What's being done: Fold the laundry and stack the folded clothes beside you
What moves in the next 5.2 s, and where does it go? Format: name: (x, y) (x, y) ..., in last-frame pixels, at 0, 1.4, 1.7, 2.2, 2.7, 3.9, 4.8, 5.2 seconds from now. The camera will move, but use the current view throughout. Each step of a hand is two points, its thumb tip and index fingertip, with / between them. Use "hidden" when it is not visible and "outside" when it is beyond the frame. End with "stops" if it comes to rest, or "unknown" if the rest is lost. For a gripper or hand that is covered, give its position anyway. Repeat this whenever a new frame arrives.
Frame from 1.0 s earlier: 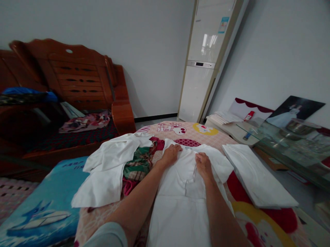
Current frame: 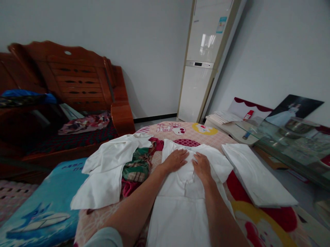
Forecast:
left hand: (186, 162)/(190, 155) (190, 158)/(192, 155) (186, 149)/(191, 153) (194, 167)/(192, 150) (193, 155)/(193, 144) (194, 183)/(193, 182) (184, 156)/(183, 157) (177, 159)/(178, 160)
right hand: (194, 160)/(193, 155) (205, 156)/(197, 156) (186, 163)/(179, 161) (215, 157)/(212, 156) (193, 160)/(195, 152) (201, 154)/(197, 151) (226, 153)/(224, 152) unknown

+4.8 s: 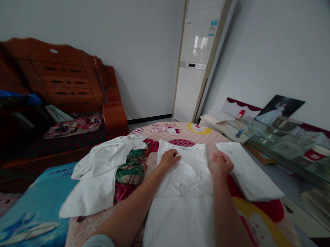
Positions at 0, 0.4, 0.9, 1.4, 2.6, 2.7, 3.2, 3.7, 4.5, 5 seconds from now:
left hand: (179, 156)/(178, 158) (173, 159)/(174, 160) (174, 161)/(174, 163) (174, 159)/(176, 159) (175, 157)/(176, 158) (175, 157)/(176, 158) (177, 153)/(178, 154) (172, 156)/(175, 153) (184, 167)/(188, 164) (179, 158)/(182, 156)

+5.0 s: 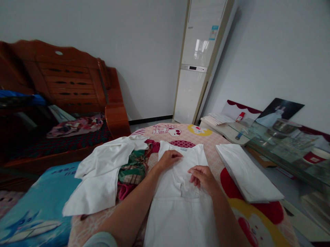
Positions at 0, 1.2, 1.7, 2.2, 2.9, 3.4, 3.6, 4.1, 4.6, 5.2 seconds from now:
white T-shirt: (183, 192) (183, 193) (182, 191) (183, 193) (187, 197) (191, 201) (191, 198) (186, 178) (186, 176) (184, 175)
left hand: (180, 158)/(183, 157) (169, 154)/(173, 148) (162, 153)/(165, 149) (163, 153)/(166, 151) (173, 204)/(175, 195) (173, 202)/(176, 199) (173, 177)/(178, 175) (172, 150)/(173, 147) (178, 167)/(180, 157) (182, 188)/(183, 171)
right hand: (190, 170)/(188, 174) (184, 172)/(179, 171) (187, 172)/(182, 170) (191, 171)/(185, 170) (210, 204)/(205, 195) (218, 202)/(211, 200) (218, 181)/(213, 182) (202, 152)/(199, 152) (199, 165)/(196, 159) (195, 177)/(196, 166)

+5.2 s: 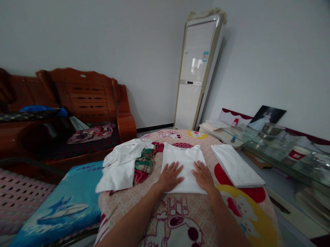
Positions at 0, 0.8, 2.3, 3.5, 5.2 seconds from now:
white T-shirt: (185, 169) (188, 169) (185, 170) (185, 169) (185, 177)
left hand: (183, 178)/(183, 166) (183, 178)/(183, 167) (175, 171)/(173, 162) (175, 171)/(173, 162) (172, 150)/(176, 147)
right hand: (194, 171)/(194, 163) (219, 166)/(213, 164) (201, 175)/(197, 171) (200, 175)/(197, 171) (195, 152)/(188, 147)

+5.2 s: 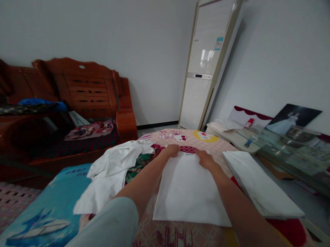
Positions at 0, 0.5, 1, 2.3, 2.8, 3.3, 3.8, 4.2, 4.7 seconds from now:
white T-shirt: (190, 189) (191, 188) (192, 187) (193, 195) (192, 194) (190, 192) stops
left hand: (176, 154)/(180, 151) (174, 157)/(178, 150) (175, 155)/(179, 154) (170, 176)/(178, 172) (163, 171)/(164, 165) (164, 171)/(167, 168) (166, 174)/(172, 168) (174, 185)/(179, 176) (174, 185)/(180, 176)
right hand: (202, 159)/(195, 152) (204, 157)/(199, 155) (212, 160)/(207, 160) (232, 180)/(227, 178) (223, 177)/(221, 181) (216, 173)/(216, 175) (214, 177)/(211, 167) (202, 187)/(202, 175) (201, 188)/(201, 175)

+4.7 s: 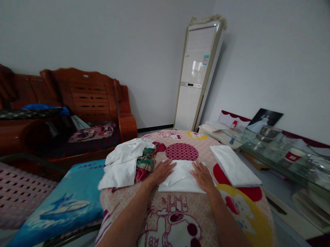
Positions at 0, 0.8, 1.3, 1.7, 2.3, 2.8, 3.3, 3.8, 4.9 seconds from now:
left hand: (172, 170)/(176, 164) (172, 170)/(176, 164) (187, 170)/(187, 162) (188, 175)/(189, 165) stops

